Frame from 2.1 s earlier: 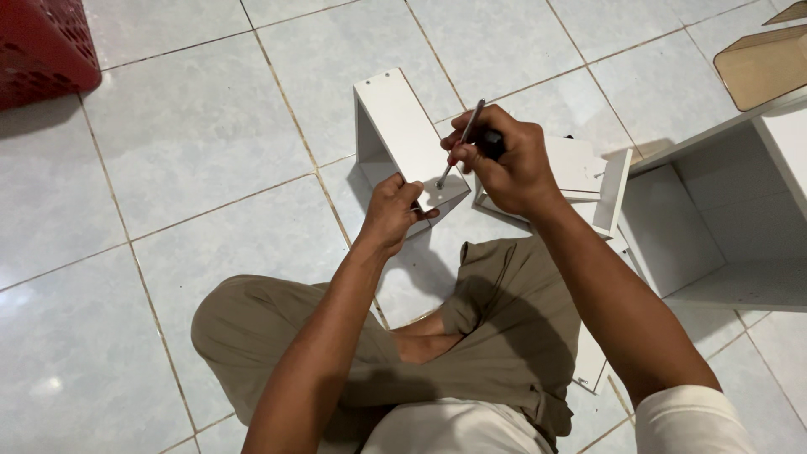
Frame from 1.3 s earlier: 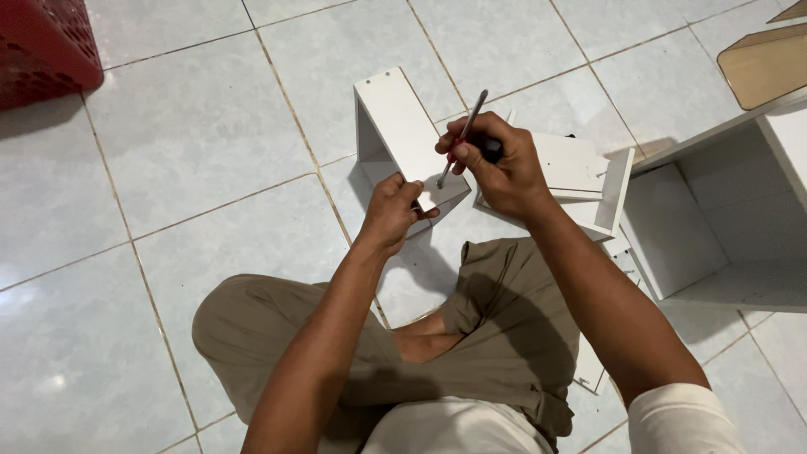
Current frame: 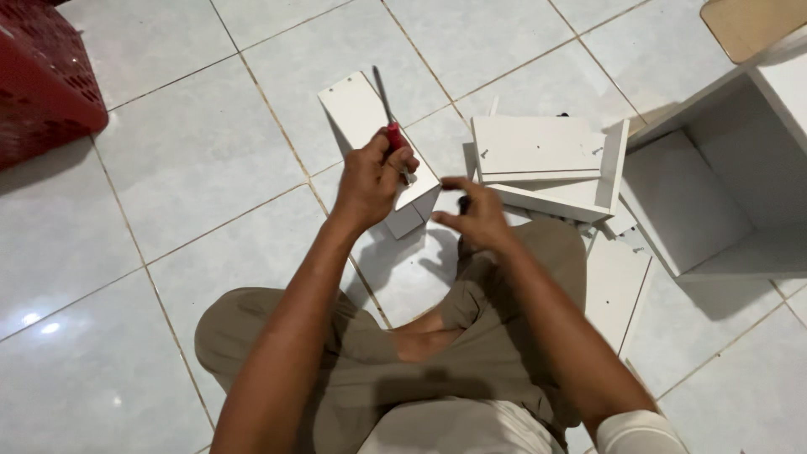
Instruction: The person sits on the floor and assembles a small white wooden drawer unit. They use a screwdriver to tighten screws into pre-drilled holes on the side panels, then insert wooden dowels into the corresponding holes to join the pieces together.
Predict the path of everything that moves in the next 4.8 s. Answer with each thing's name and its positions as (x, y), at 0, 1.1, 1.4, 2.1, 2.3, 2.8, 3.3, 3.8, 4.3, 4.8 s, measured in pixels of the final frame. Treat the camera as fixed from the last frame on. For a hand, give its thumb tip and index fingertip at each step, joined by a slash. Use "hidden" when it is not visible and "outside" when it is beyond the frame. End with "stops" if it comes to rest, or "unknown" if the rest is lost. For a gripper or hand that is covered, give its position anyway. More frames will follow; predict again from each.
white three-sided drawer frame: (376, 145) (398, 196) (376, 163) (379, 153) (383, 151) (379, 147) (377, 144) (372, 134) (368, 130) (367, 125)
red-handled double-ended screwdriver: (393, 134) (312, 59) (321, 160) (347, 166) (351, 164) (348, 159) (346, 154) (394, 140) (440, 157) (438, 149)
short black-handled screwdriver: (464, 204) (435, 193) (432, 192) (481, 199) (477, 197) (455, 200) (446, 195) (446, 193) (442, 190) (439, 192)
small round metal cam lock: (411, 179) (386, 158) (379, 152) (420, 170) (424, 168) (421, 165) (416, 164) stops
left hand: (408, 147)/(407, 158) (328, 67)/(337, 80) (340, 154)/(346, 160) (389, 165)/(368, 170) (391, 167)/(372, 170) (390, 162)/(370, 167) (385, 160)/(370, 159) (398, 169)/(386, 155) (413, 162)/(415, 155) (407, 163)/(417, 152)
right hand: (433, 216)/(443, 180) (423, 177)/(436, 195) (419, 179)/(421, 187) (519, 185)/(504, 193) (513, 189)/(498, 195) (453, 203)/(460, 200) (434, 191)/(439, 195) (433, 187)/(433, 195) stops

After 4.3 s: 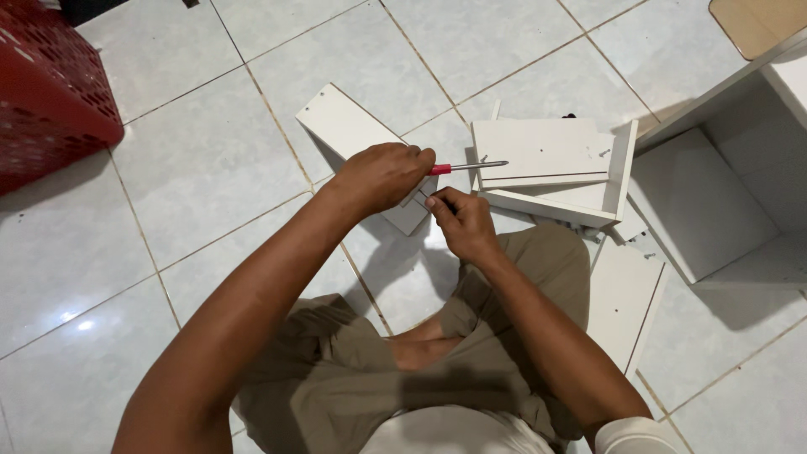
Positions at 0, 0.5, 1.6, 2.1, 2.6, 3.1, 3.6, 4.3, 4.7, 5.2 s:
white three-sided drawer frame: (363, 144) (362, 138) (355, 123) stops
red-handled double-ended screwdriver: (438, 169) (435, 161) (376, 136) (393, 145) (387, 142) (386, 140) (380, 141) (379, 140) (374, 140) (367, 143)
short black-handled screwdriver: (441, 202) (438, 204) (438, 204) (438, 205) (441, 209) (443, 210) (435, 207) (430, 204) (428, 202) (424, 200)
left hand: (411, 174)/(412, 167) (404, 176)/(414, 164) (394, 145)/(394, 157) (410, 151)/(400, 157) (405, 145)/(390, 158) (403, 145)/(386, 159) (401, 143)/(389, 155) (397, 144)/(381, 153) (394, 142)/(376, 154) (391, 142)/(372, 155)
right hand: (429, 199)/(431, 208) (427, 201)/(427, 207) (424, 200)/(424, 207) (423, 199)/(425, 206) (429, 203)/(428, 203) (433, 206)/(433, 205) (425, 204)/(425, 203) (419, 203)/(419, 204) (417, 197)/(417, 197) (413, 196)/(411, 197)

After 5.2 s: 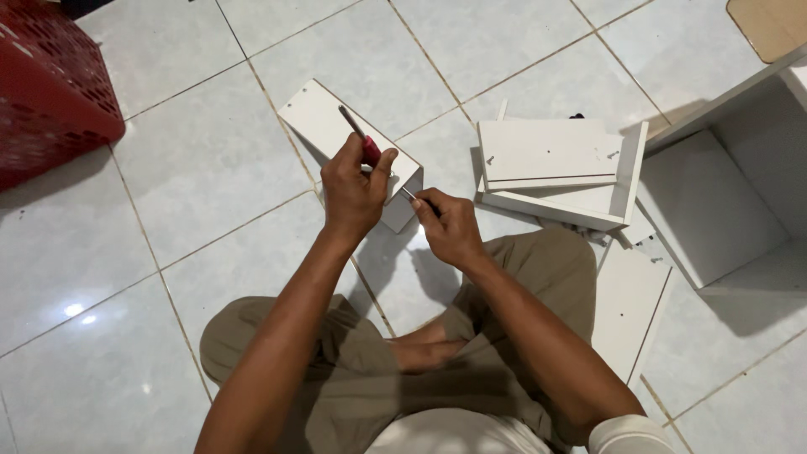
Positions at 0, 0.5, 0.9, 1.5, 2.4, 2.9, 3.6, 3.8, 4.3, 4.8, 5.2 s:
red-handled double-ended screwdriver: (369, 149) (381, 145) (377, 146) (364, 143) (360, 138) (358, 141) (329, 140) (328, 131) (325, 124) (332, 186) (346, 216)
left hand: (394, 147)/(374, 160) (391, 152)/(381, 158) (393, 151)/(377, 161) (388, 145)/(375, 156) (384, 146)/(370, 164) (386, 146)/(367, 166) (361, 139)/(353, 155) (352, 139)/(346, 150) (336, 136)/(350, 140) (356, 187)/(350, 179) (372, 205)/(362, 198)

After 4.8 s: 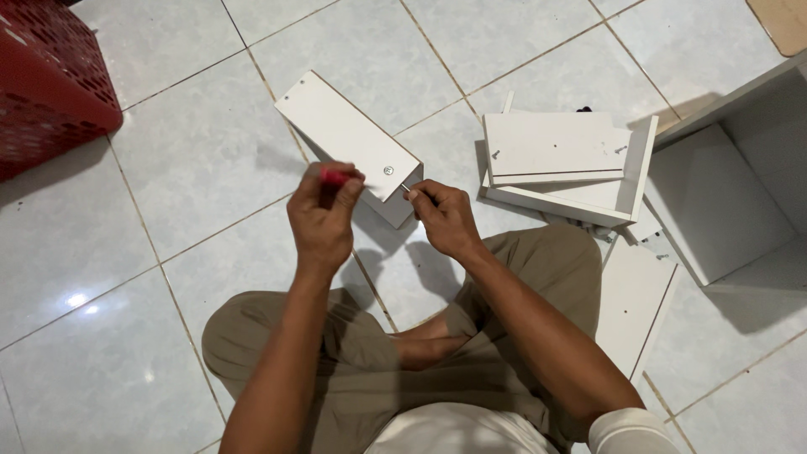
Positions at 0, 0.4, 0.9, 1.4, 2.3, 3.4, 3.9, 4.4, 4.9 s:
red-handled double-ended screwdriver: (334, 178) (348, 209) (356, 216) (381, 233) (393, 237) (399, 237) (402, 235) (421, 241) (442, 225)
short black-handled screwdriver: (424, 198) (423, 197) (423, 197) (424, 197) (424, 199) (432, 172) (433, 173) (446, 238) (468, 226)
left hand: (359, 180)/(352, 171) (374, 198)/(365, 191) (379, 201)/(370, 197) (396, 209)/(384, 202) (407, 212)/(392, 207) (407, 217)/(399, 213) (409, 215)/(398, 222) (420, 221)/(416, 212) (397, 173)/(389, 174)
right hand: (412, 191)/(406, 200) (412, 192)/(406, 201) (412, 192)/(406, 201) (411, 192)/(407, 201) (412, 195)/(409, 197) (427, 178)/(426, 169) (433, 172)/(438, 179) (421, 254)/(433, 244) (454, 238)/(445, 221)

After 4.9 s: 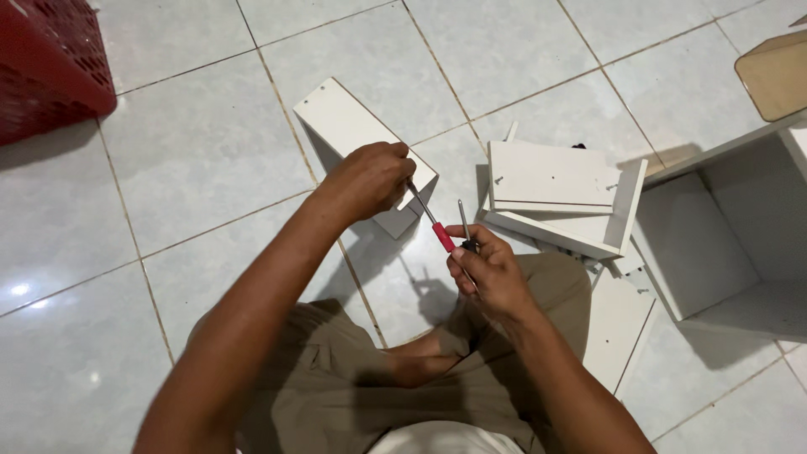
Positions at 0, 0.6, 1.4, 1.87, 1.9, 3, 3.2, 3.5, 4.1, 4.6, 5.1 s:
white three-sided drawer frame: (362, 144) (356, 148) (359, 148) (361, 148) (362, 148) (360, 144) (367, 147) (367, 147) (367, 147) (439, 201) (457, 199)
red-handled double-ended screwdriver: (444, 237) (449, 234) (463, 215) (466, 203) (466, 203) (464, 192) (495, 179) (497, 194) (466, 234) (550, 229) (554, 232)
short black-handled screwdriver: (469, 241) (473, 231) (487, 207) (489, 195) (489, 195) (485, 180) (515, 178) (512, 202) (480, 241) (560, 239) (565, 245)
left hand: (404, 183)/(396, 184) (392, 197)/(388, 193) (397, 192)/(388, 192) (397, 192)/(388, 192) (397, 191)/(388, 192) (395, 190)/(385, 182) (393, 182)/(381, 177) (379, 170)/(387, 177) (365, 189)/(374, 208) (368, 104)/(380, 120) (399, 103)/(406, 118)
right hand: (455, 251)/(446, 234) (460, 246)/(450, 231) (483, 223)/(464, 213) (487, 212)/(466, 205) (488, 211)/(468, 206) (484, 197)/(461, 191) (503, 190)/(493, 183) (482, 210)/(490, 207) (461, 246)/(462, 254) (547, 240)/(535, 243) (555, 246)/(541, 250)

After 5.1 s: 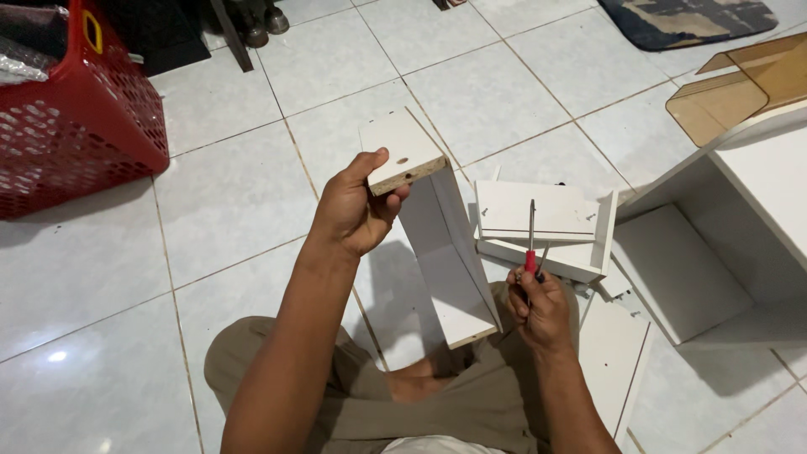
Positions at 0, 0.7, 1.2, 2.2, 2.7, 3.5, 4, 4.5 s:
white three-sided drawer frame: (431, 224) (428, 228) (397, 180) (369, 228) (372, 232) (407, 252) (395, 267) (418, 292)
red-handled double-ended screwdriver: (530, 261) (541, 268) (586, 286) (605, 326) (582, 314) hidden hidden hidden
short black-handled screwdriver: (540, 272) (551, 277) (593, 296) (610, 336) (598, 330) (514, 285) (498, 281) (498, 254)
left hand: (380, 148)/(386, 160) (382, 159)/(394, 171) (397, 198)/(408, 197) (367, 252)/(375, 246) (375, 256)/(383, 249) (438, 283)/(437, 270) (448, 308)/(447, 298) (385, 337)/(408, 315)
right hand: (530, 273)/(519, 278) (539, 279)/(529, 281) (575, 293)/(572, 294) (593, 330)/(597, 341) (586, 324)/(586, 336) (491, 288)/(502, 285) (480, 279)/(489, 287) (476, 275)/(479, 239)

